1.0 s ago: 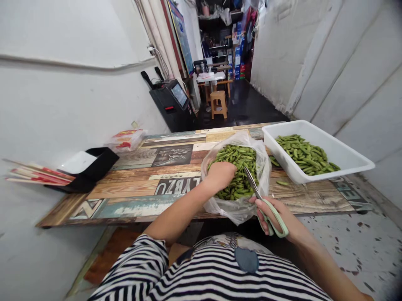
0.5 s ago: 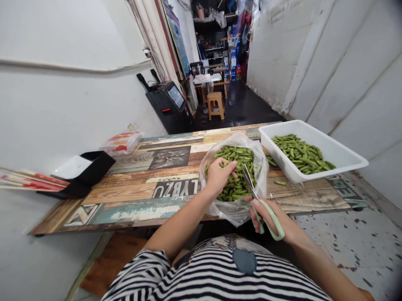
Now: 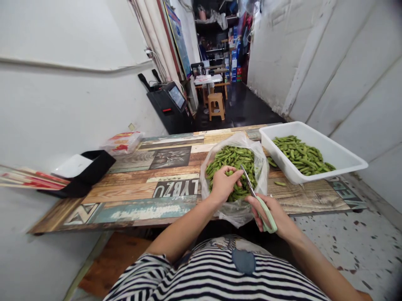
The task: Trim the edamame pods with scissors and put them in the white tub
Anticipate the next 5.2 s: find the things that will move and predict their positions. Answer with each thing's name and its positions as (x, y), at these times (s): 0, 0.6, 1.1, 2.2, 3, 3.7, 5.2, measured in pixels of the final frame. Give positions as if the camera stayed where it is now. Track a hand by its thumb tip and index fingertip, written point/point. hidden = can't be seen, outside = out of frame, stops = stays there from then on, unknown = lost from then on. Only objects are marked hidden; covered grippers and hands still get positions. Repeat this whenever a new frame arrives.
scissors with pale green handles: (257, 199) (259, 201) (273, 211) (257, 208) (259, 207) (254, 208) (256, 205)
handful of green edamame pods: hidden hidden hidden (231, 176) (230, 180) (230, 184) hidden
left hand: (243, 169)/(238, 172) (243, 175)/(240, 176) (305, 120)/(298, 112) (231, 176)/(233, 175) (226, 180)/(220, 180) (236, 187)/(233, 190) (225, 170)/(225, 168)
right hand: (246, 199)/(249, 207) (250, 202)/(254, 211) (264, 211)/(259, 211) (248, 209)/(245, 207) (249, 209)/(246, 209) (245, 210)/(247, 218) (247, 205)/(243, 208)

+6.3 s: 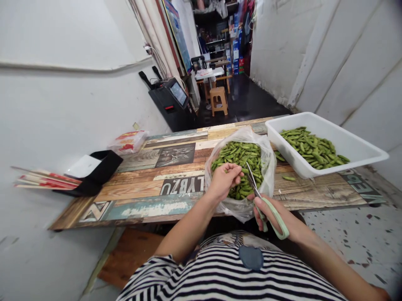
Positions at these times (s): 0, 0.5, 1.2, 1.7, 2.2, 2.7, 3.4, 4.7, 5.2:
handful of green edamame pods: (241, 173) (243, 180) (239, 180) (222, 166) (230, 166) (241, 165) (241, 173) hidden (236, 176)
left hand: (245, 166)/(238, 170) (248, 173)/(240, 176) (245, 176)/(236, 177) (226, 156)/(226, 159) (238, 167)/(236, 166) (243, 167)/(242, 166) (247, 175)/(244, 175) (226, 178)/(223, 176) (241, 179)/(237, 179)
right hand: (253, 198)/(253, 211) (253, 194)/(255, 208) (253, 200)/(262, 214) (257, 199)/(255, 206) (254, 201)/(252, 204) (256, 198)/(252, 199) (251, 201)/(253, 207) (253, 201)/(251, 206) (251, 204)/(249, 208)

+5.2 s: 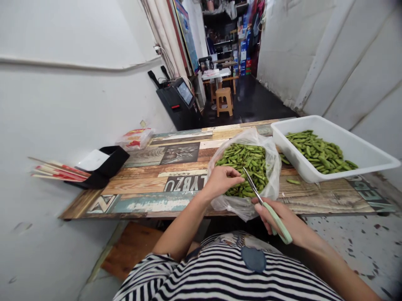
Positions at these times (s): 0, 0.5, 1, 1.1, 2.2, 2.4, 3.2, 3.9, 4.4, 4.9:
handful of green edamame pods: (239, 176) (242, 174) (235, 174) (220, 170) (243, 175) (241, 175) (245, 173) (225, 177) (232, 173) (239, 170)
left hand: (245, 179)/(241, 179) (247, 170)/(239, 174) (242, 169)/(233, 174) (229, 163)/(222, 165) (247, 178)/(247, 176) (248, 180)/(247, 179) (249, 172)/(241, 172) (232, 169)/(228, 171) (229, 166)/(230, 164) (245, 170)/(242, 175)
right hand: (254, 205)/(252, 209) (258, 200)/(257, 213) (256, 199)/(258, 210) (257, 198)/(258, 207) (260, 204)/(253, 207) (261, 202)/(254, 208) (261, 199)/(261, 214) (257, 199)/(262, 213) (259, 200)/(259, 210) (258, 203)/(258, 212)

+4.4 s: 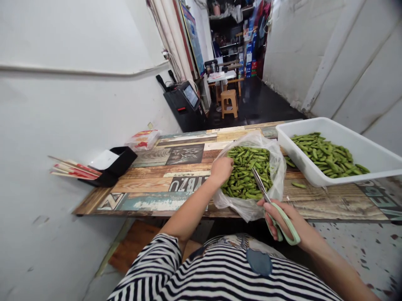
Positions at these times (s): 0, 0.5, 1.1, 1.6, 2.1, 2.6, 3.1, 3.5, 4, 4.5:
scissors with pale green handles: (270, 203) (271, 203) (267, 204) (270, 202) (275, 200) (275, 205) (278, 206) (272, 208) stops
handful of green edamame pods: (235, 175) (242, 172) (246, 176) (247, 177) (228, 174) (248, 179) (245, 178) (242, 176) stops
left hand: (233, 168)/(234, 166) (249, 172)/(246, 177) (254, 177)/(249, 182) (250, 173)/(244, 177) (236, 169)/(233, 168) (251, 185)/(249, 182) (249, 181)/(251, 179) (254, 180)/(250, 180) (255, 184)/(251, 181) (254, 171)/(248, 172)
right hand: (262, 203)/(262, 213) (261, 205)/(261, 215) (255, 205)/(261, 215) (262, 199)/(264, 219) (268, 199)/(265, 207) (266, 204)/(269, 215) (269, 206)/(271, 219) (263, 210)/(262, 215) (262, 210)/(262, 218) (262, 208)/(256, 209)

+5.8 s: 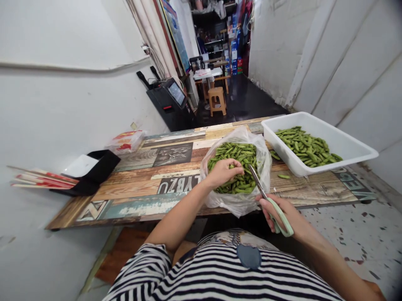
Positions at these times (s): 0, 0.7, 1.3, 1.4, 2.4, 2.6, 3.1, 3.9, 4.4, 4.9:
scissors with pale green handles: (266, 198) (261, 198) (261, 196) (261, 196) (263, 201) (272, 208) (283, 198) (264, 196) (262, 197) (267, 196)
handful of green edamame pods: (235, 167) (234, 171) (235, 172) (235, 172) (245, 147) (287, 121) hidden hidden hidden hidden
handful of green edamame pods: hidden hidden hidden hidden hidden hidden hidden (242, 173) (241, 173) (231, 171)
left hand: (245, 170)/(242, 171) (247, 175)/(239, 173) (241, 168)/(237, 168) (241, 168)/(237, 167) (255, 141)/(251, 139) (299, 99)/(293, 107) (252, 175)/(256, 175) (246, 176)/(246, 173) (245, 169)/(240, 170) (235, 174)/(238, 172)
right hand: (258, 200)/(254, 203) (252, 201)/(251, 204) (252, 197)/(250, 203) (253, 198)/(250, 202) (254, 203)/(254, 209) (264, 210)/(259, 211) (275, 198)/(267, 196) (254, 200)/(260, 209) (253, 197)/(249, 203) (259, 198)/(256, 204)

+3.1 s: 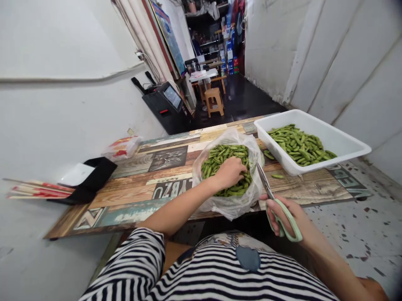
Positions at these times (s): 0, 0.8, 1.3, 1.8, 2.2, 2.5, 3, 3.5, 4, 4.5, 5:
scissors with pale green handles: (274, 199) (254, 198) (251, 199) (257, 198) (257, 200) (255, 200) (253, 199) (250, 197) (253, 198) (254, 200) (254, 202)
handful of green edamame pods: hidden (232, 175) (231, 176) (222, 174) (228, 174) (233, 173) (229, 172) (232, 176) (216, 173) (221, 170) (227, 176)
left hand: (244, 176)/(248, 176) (236, 178)/(237, 175) (234, 172)/(230, 172) (227, 176)/(230, 174) (232, 177)/(231, 178) (233, 176)/(234, 177) (233, 174)/(228, 175) (234, 171)/(226, 178) (223, 174)/(221, 176) (223, 169)/(223, 166) (228, 179)/(228, 178)
right hand: (265, 200)/(259, 197) (244, 203)/(251, 211) (242, 200)/(240, 206) (248, 201)/(248, 207) (249, 202)/(248, 207) (245, 203)/(253, 216) (244, 200)/(247, 211) (241, 196)/(243, 211) (244, 200)/(243, 207) (245, 203)/(244, 207) (243, 206)/(244, 211)

